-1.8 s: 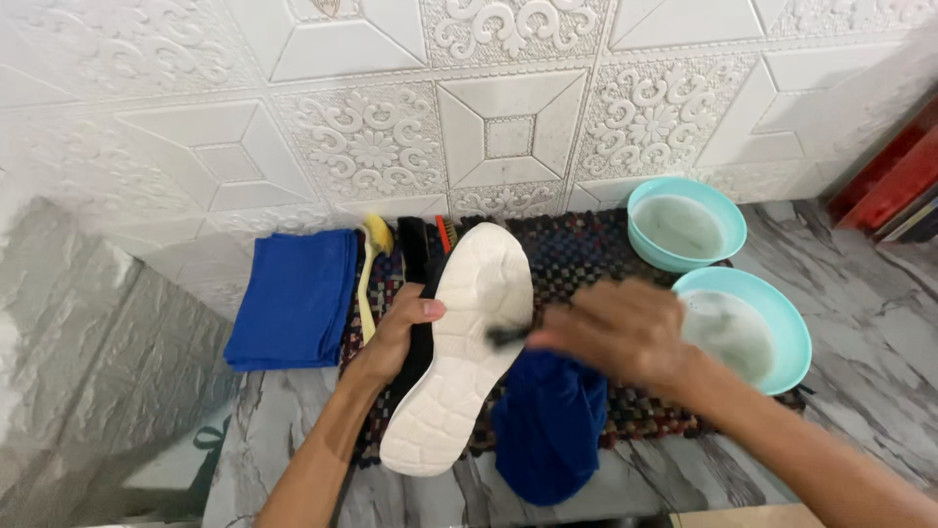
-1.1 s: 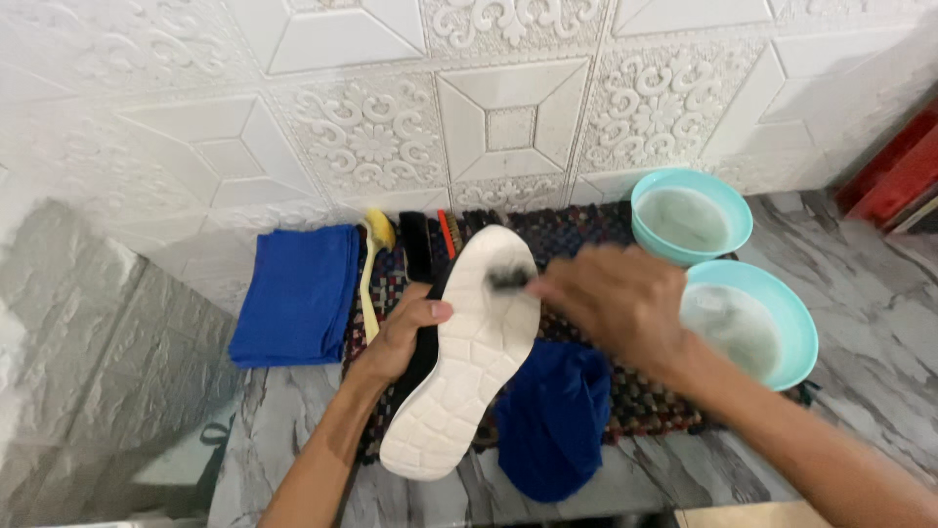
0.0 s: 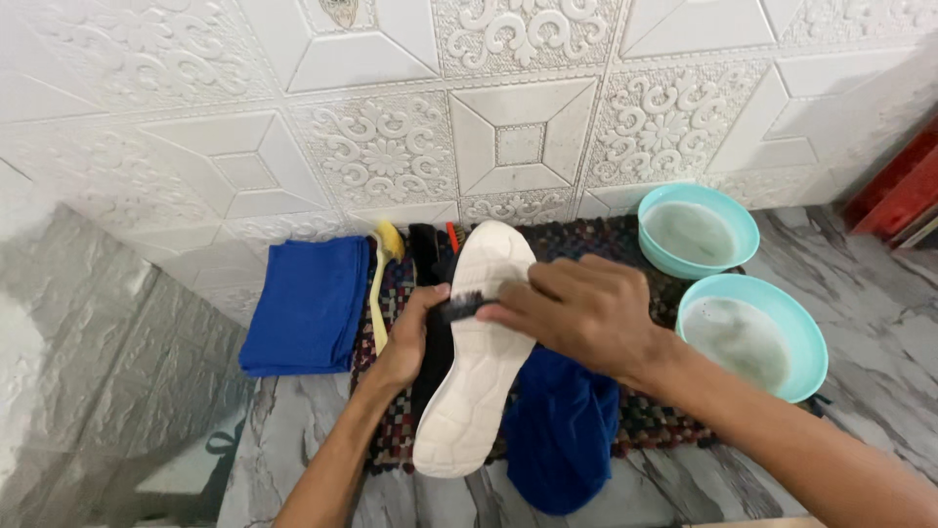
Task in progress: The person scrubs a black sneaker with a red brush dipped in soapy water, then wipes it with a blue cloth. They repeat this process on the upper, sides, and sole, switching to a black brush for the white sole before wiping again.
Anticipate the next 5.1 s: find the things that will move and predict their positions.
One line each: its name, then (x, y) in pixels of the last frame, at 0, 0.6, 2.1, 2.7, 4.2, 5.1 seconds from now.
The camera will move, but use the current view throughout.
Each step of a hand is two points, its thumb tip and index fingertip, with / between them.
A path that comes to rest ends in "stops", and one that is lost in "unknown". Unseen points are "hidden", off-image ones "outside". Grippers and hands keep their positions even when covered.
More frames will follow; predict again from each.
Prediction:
black sneaker with white sole: (466, 352) (475, 347) (405, 290) (406, 292) (448, 317) (467, 327)
small black brush: (481, 307) (502, 242) (531, 222) (525, 272) stops
crumpled blue cloth: (563, 431) (563, 431) (563, 431) (563, 431) (450, 409) (573, 232)
left hand: (445, 288)/(464, 298) (456, 279)/(476, 291) (354, 259)/(380, 237) (359, 262)/(383, 237) (393, 277)/(423, 275) (407, 290)/(435, 281)
right hand: (486, 317)/(508, 306) (517, 249)/(543, 257) (547, 250)/(547, 235) (539, 312)/(549, 293) (440, 501)/(423, 503) (625, 242)/(608, 208)

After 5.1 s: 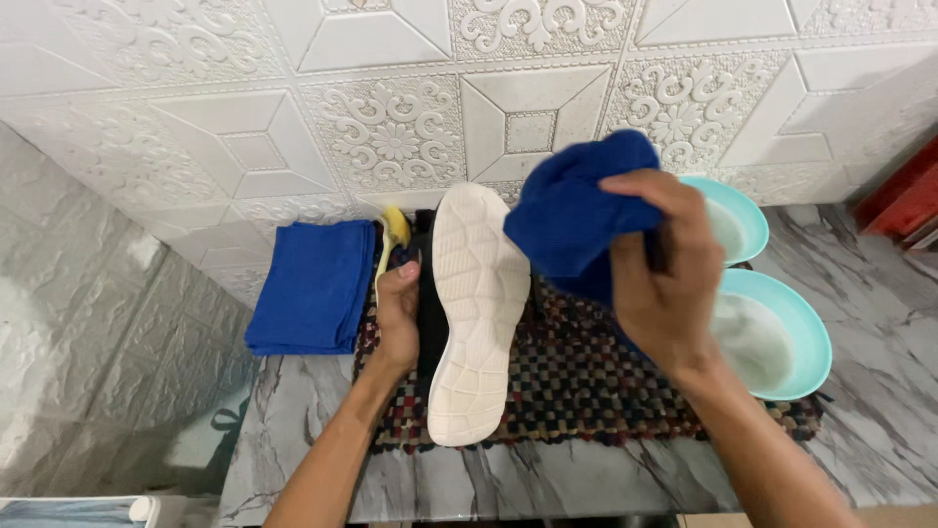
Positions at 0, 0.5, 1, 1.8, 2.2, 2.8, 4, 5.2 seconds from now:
black sneaker with white sole: (472, 312) (457, 305) (452, 350) (467, 325) (411, 257) (376, 278) (460, 254) (450, 237)
crumpled blue cloth: (583, 217) (530, 281) (451, 258) (522, 196) (441, 346) (426, 276) (592, 411) (592, 411)
left hand: (413, 274)/(441, 266) (406, 257)/(432, 257) (396, 272)/(415, 286) (434, 298)/(441, 292) (385, 273)/(401, 263) (350, 269)/(351, 274) (447, 267)/(442, 249) (497, 311)/(464, 233)
right hand: (635, 230)/(619, 194) (559, 276)/(539, 243) (453, 319)/(419, 306) (514, 159)/(528, 186) (484, 417)/(442, 402) (450, 382)/(408, 337) (474, 410)/(488, 270) (494, 382)/(510, 258)

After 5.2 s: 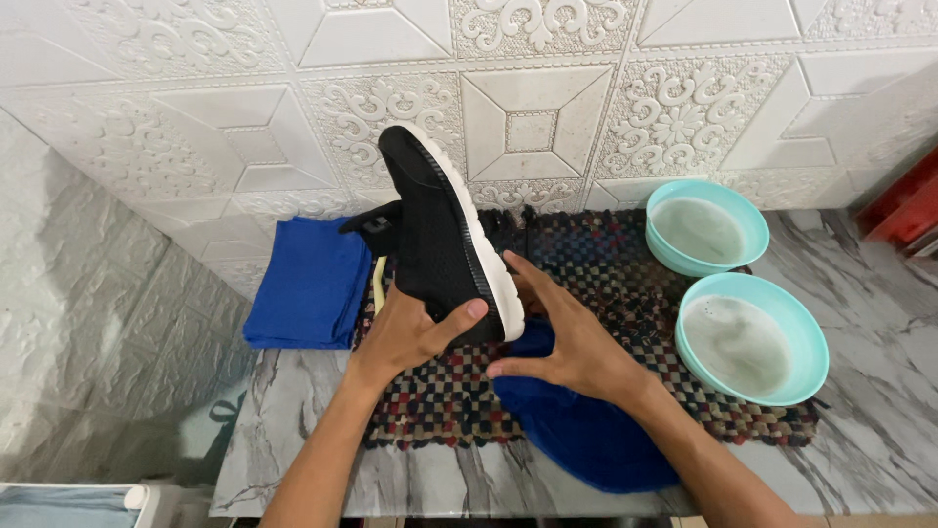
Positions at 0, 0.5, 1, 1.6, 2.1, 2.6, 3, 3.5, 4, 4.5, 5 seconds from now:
black sneaker with white sole: (447, 238) (446, 241) (454, 241) (451, 270) (453, 253) (413, 255) (411, 287) (464, 353) (454, 372) (458, 379) (496, 348)
crumpled blue cloth: (583, 415) (583, 415) (583, 415) (583, 415) (583, 415) (583, 415) (576, 399) (548, 338) (532, 325) (535, 303) (567, 363)
left hand: (492, 313)/(461, 235) (468, 349)/(447, 243) (464, 301)/(465, 279) (439, 260)/(439, 240) (445, 289)/(414, 205) (389, 260)/(379, 210) (367, 233)/(351, 281) (483, 289)/(495, 314) (460, 287)/(458, 329) (483, 303)/(488, 329) (516, 337)/(525, 349)
right hand: (487, 383)/(506, 260) (516, 342)/(518, 255) (529, 356)/(540, 257) (491, 399)/(498, 282) (525, 332)/(518, 265) (621, 409)/(623, 375) (651, 444)/(661, 460) (532, 369)/(545, 320) (517, 411)/(500, 337) (543, 343)/(518, 280) (573, 358)/(549, 283)

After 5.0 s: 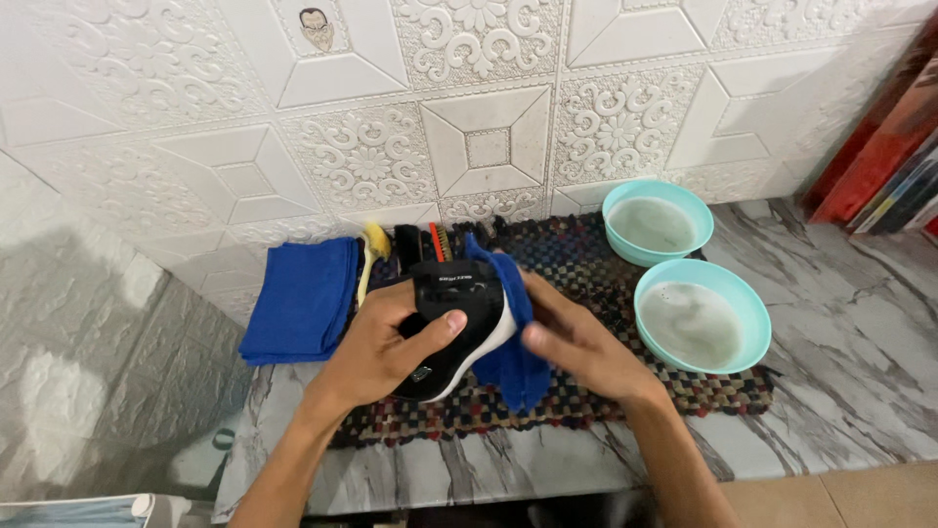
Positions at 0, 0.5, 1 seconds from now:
black sneaker with white sole: (451, 326) (455, 299) (422, 279)
crumpled blue cloth: (513, 334) (523, 308) (548, 339)
left hand: (467, 314)/(478, 326) (480, 355)/(484, 350) (446, 360)/(416, 368)
right hand: (525, 335)/(507, 275) (528, 354)/(514, 312) (599, 358)/(555, 277)

